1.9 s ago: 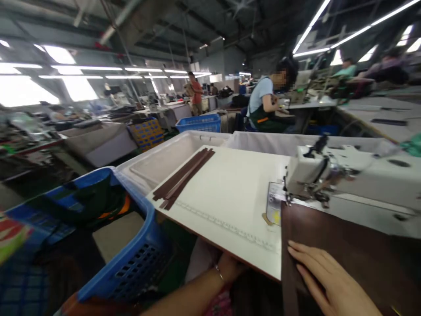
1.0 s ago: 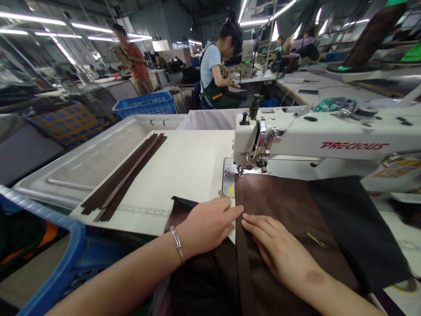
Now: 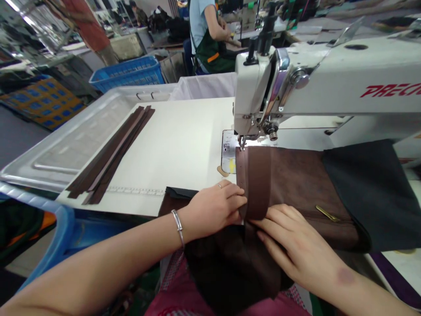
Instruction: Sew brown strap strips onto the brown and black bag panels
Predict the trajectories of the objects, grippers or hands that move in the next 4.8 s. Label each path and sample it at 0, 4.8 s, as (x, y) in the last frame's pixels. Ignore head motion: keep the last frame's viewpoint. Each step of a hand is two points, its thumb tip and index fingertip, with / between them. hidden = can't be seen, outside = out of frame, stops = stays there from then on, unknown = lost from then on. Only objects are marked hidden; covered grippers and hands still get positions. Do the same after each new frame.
brown and black bag panel: (289, 197) (288, 189)
left hand: (249, 221)/(246, 202) (134, 171)/(138, 154)

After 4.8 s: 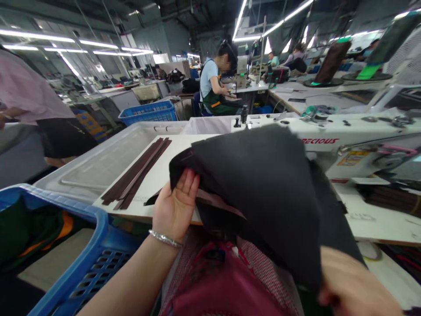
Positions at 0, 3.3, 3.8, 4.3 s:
brown and black bag panel: (260, 189) hidden hidden (250, 186)

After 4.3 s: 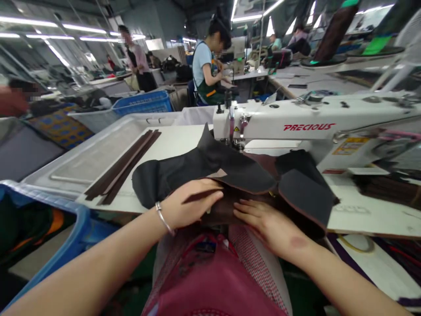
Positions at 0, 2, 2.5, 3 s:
brown and black bag panel: (237, 180) (237, 190) (246, 189) (239, 203)
brown strap strip: hidden (223, 171) (224, 186) (224, 202)
left hand: (221, 194)/(226, 192) (225, 206)/(232, 202) (232, 222)/(221, 212) (213, 225)/(214, 210)
right hand: (251, 222)/(235, 212) (229, 220)/(223, 204) (321, 196)/(316, 162) (251, 216)/(241, 204)

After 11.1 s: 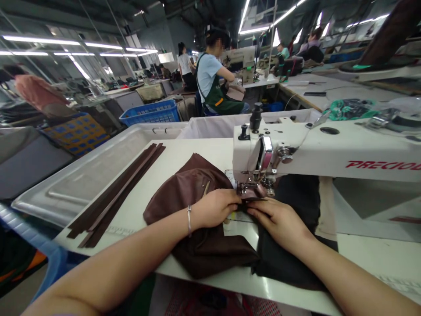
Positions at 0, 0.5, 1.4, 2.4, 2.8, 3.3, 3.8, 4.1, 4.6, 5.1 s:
brown and black bag panel: (230, 224) (226, 223) (228, 227) (230, 225) (231, 224) (230, 221) (231, 220) (232, 220) (232, 214) (233, 207)
brown strap strip: (244, 202) (245, 202) (246, 205) (244, 218) (246, 216) (237, 211) (240, 209) (242, 221) (242, 221) (242, 213)
left hand: (237, 207)/(243, 208) (240, 208)/(243, 209) (244, 206)/(240, 208) (239, 215)/(239, 197) (241, 220)/(243, 216) (243, 206)/(236, 215) (246, 203)/(234, 213) (240, 229)/(244, 221) (240, 227)/(244, 219) (239, 213)/(243, 209)
right hand: (252, 211)/(245, 208) (252, 209)/(249, 211) (243, 214)/(241, 204) (259, 229)/(249, 231) (262, 234)/(246, 231) (263, 242)/(241, 229) (263, 242)/(242, 229) (260, 235)/(247, 221) (261, 231)/(245, 218) (258, 222)/(245, 212)

